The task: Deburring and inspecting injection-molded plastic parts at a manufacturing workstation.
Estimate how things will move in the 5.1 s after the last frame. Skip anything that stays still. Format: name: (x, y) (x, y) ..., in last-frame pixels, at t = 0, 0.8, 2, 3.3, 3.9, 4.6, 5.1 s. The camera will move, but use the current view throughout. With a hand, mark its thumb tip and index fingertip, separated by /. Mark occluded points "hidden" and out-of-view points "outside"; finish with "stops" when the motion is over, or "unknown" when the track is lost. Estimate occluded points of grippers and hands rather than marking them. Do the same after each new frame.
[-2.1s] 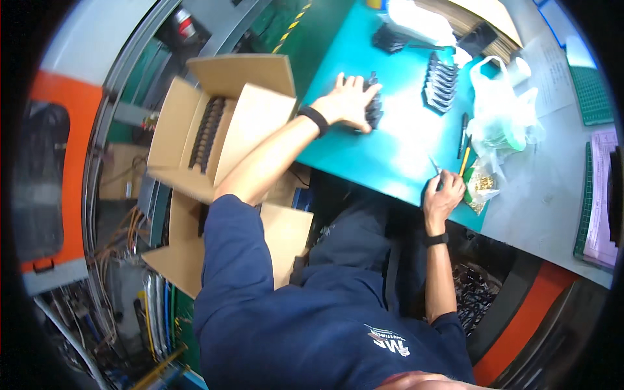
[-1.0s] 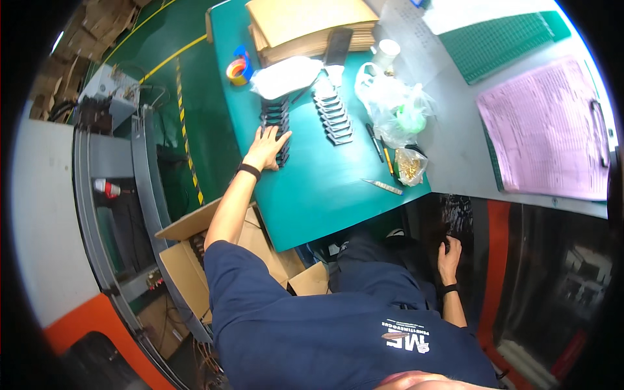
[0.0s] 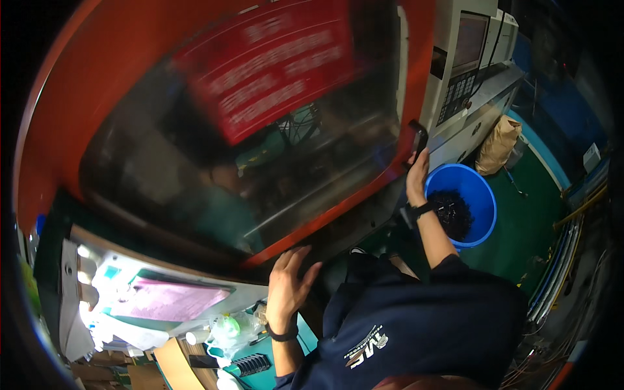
orange sliding safety door with window: (253, 132) (124, 219) (225, 206) stops
pair of curved black plastic clamps: hidden hidden (252, 85) (276, 199) (334, 232) (311, 230) (308, 365)
curved black plastic clamp: hidden hidden hidden hidden (234, 54) (264, 220) (298, 323)
left hand: (319, 265)/(308, 249) (279, 251)/(278, 254) (309, 283)/(296, 284) (297, 206)/(280, 194) (348, 244)/(352, 217) (329, 230)/(334, 230) (316, 362)/(317, 364)
right hand: (426, 149)/(413, 154) (264, 69)/(264, 72) (256, 84)/(257, 79) (293, 193)/(275, 184) (246, 56)/(244, 52) (257, 56)/(255, 55) (305, 323)/(310, 320)

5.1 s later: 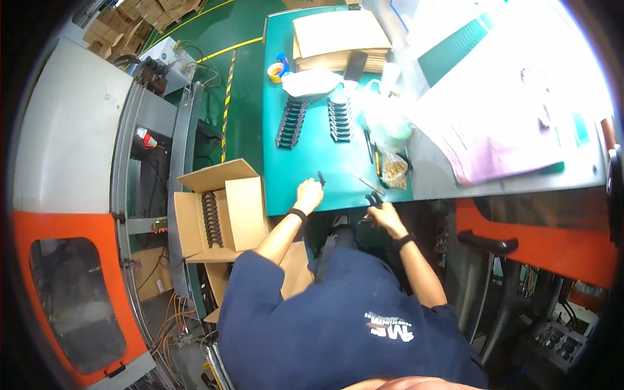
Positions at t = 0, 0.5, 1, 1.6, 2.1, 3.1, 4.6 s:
pair of curved black plastic clamps: (320, 180) (295, 174) (295, 174) (295, 174) (295, 174) hidden hidden
curved black plastic clamp: (374, 201) (352, 177) (344, 184) (344, 184) (344, 184) hidden hidden
handful of small brass inserts: hidden hidden hidden (396, 169) (429, 243) (453, 339) (495, 369)
left hand: (320, 190)/(317, 189) (346, 178)/(346, 169) (400, 183)/(399, 180) (399, 172)/(398, 172) (421, 251)/(422, 248) (567, 335)/(567, 335) (502, 365)/(504, 368)
right hand: (372, 209)/(372, 214) (348, 186)/(354, 192) (410, 267)/(406, 267) (409, 246)/(406, 246) (438, 227)/(422, 226) (464, 337)/(463, 329) (501, 371)/(509, 358)

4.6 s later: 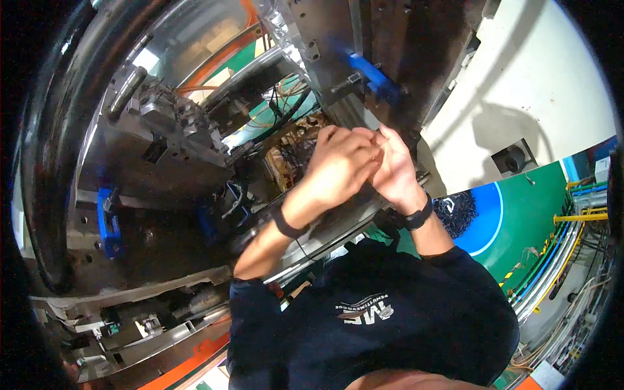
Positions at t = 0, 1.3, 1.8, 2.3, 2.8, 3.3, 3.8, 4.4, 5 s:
handful of small brass inserts: (382, 161) (383, 178) (381, 179) (377, 175) (376, 178) (371, 175) (385, 184) (382, 193) (375, 195)
left hand: (369, 158)/(371, 151) outside (269, 7)/outside (315, 77)/(320, 69) (369, 187)/(370, 183) (349, 160)/(352, 156) (264, 32)/(267, 31) (267, 22)/(266, 24) (268, 25)/(271, 29)
right hand: (384, 126)/(357, 133) (385, 152)/(369, 160) (383, 155)/(367, 164) (377, 146)/(359, 155) (376, 151)/(355, 157) (370, 148)/(352, 157) (385, 161)/(369, 168) (379, 175)/(364, 181) (372, 176)/(359, 183)

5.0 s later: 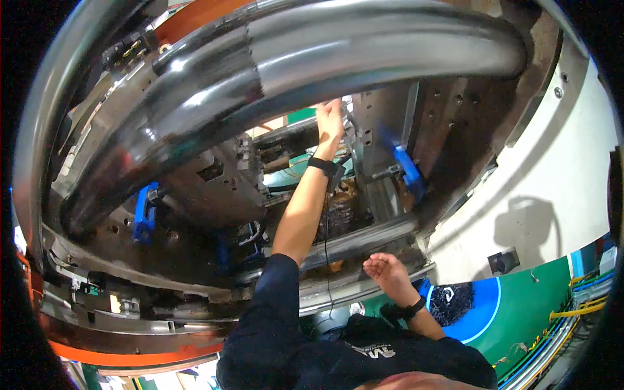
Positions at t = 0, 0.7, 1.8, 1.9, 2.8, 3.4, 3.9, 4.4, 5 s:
orange sliding safety door with window: (132, 357) (132, 357) (132, 357) (132, 357) (132, 357) (132, 357) (135, 325) (195, 292) (265, 242)
handful of small brass inserts: (383, 270) (380, 262) (336, 113) (339, 111) hidden hidden hidden hidden hidden
left hand: (337, 96)/(338, 99) (373, 275)/(380, 265) (339, 110)/(339, 110) (339, 108)/(340, 108) (345, 103)/(346, 105) (290, 310)/(292, 302) (243, 349)/(238, 342) (363, 336)/(358, 325) (453, 302)/(456, 286)
right hand: (386, 253)/(373, 256) (386, 240)/(368, 242) (390, 248)/(373, 254) (391, 250)/(374, 257) (396, 265)/(380, 269) (364, 284)/(351, 293) (332, 342)/(325, 351) (409, 333)/(402, 335) (460, 336)/(454, 335)

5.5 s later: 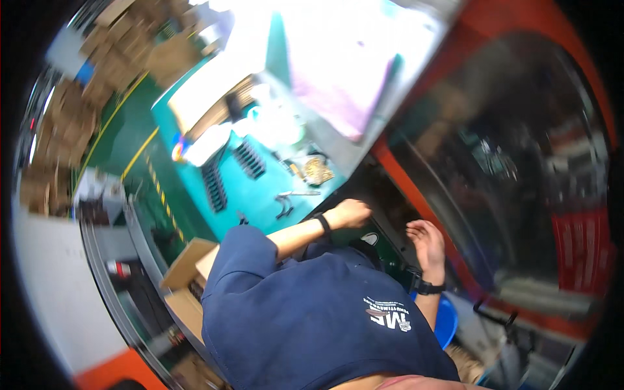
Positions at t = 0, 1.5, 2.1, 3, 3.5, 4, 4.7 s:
deburring knife with taped handle: (300, 193) (300, 193) (300, 193) (300, 184) (310, 205) (323, 202) (332, 209)
curved black plastic clamp: (290, 207) (290, 207) (290, 207) (285, 194) (304, 217) (311, 230) (316, 230)
left hand: (363, 223)/(362, 216) (340, 285)/(341, 284) (329, 266)/(326, 266) (293, 198)/(286, 198) (300, 227)/(301, 222) (308, 237)/(290, 226) (315, 239)/(291, 225)
right hand: (427, 222)/(418, 222) (307, 185)/(306, 191) (312, 188)/(311, 194) (304, 187)/(305, 184) (305, 213)/(303, 212) (321, 206)/(313, 211) (326, 219)/(318, 215)

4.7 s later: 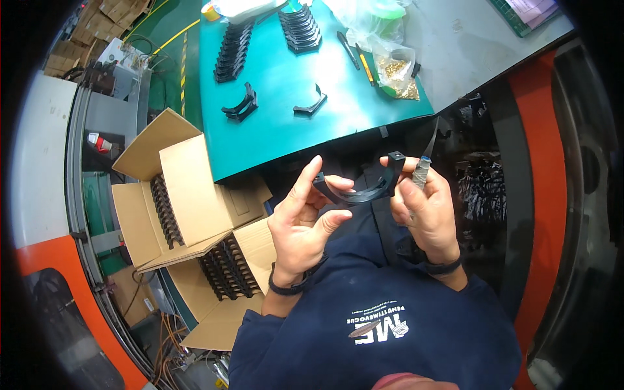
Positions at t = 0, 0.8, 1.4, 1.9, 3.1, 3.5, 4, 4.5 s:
deburring knife with taped handle: (423, 168) (422, 178) (420, 174) (417, 188) (424, 163) (429, 186) (422, 193) (419, 203)
curved black plastic clamp: (363, 193) (361, 187) (360, 187) (343, 190) (372, 196) (369, 203) (364, 210) (354, 225)
left hand: (352, 214)/(313, 153) (345, 206)/(324, 173) (345, 205)/(323, 175) (336, 201)/(319, 171) (337, 248)/(330, 177) (359, 224)/(336, 194) (351, 232)/(324, 202) (342, 248)/(310, 209)
right hand: (400, 183)/(384, 164) (420, 198)/(381, 164) (412, 189)/(381, 166) (391, 208)/(377, 172) (397, 195)/(388, 171) (382, 218)/(382, 183) (371, 224)/(372, 191) (368, 237)/(370, 205)

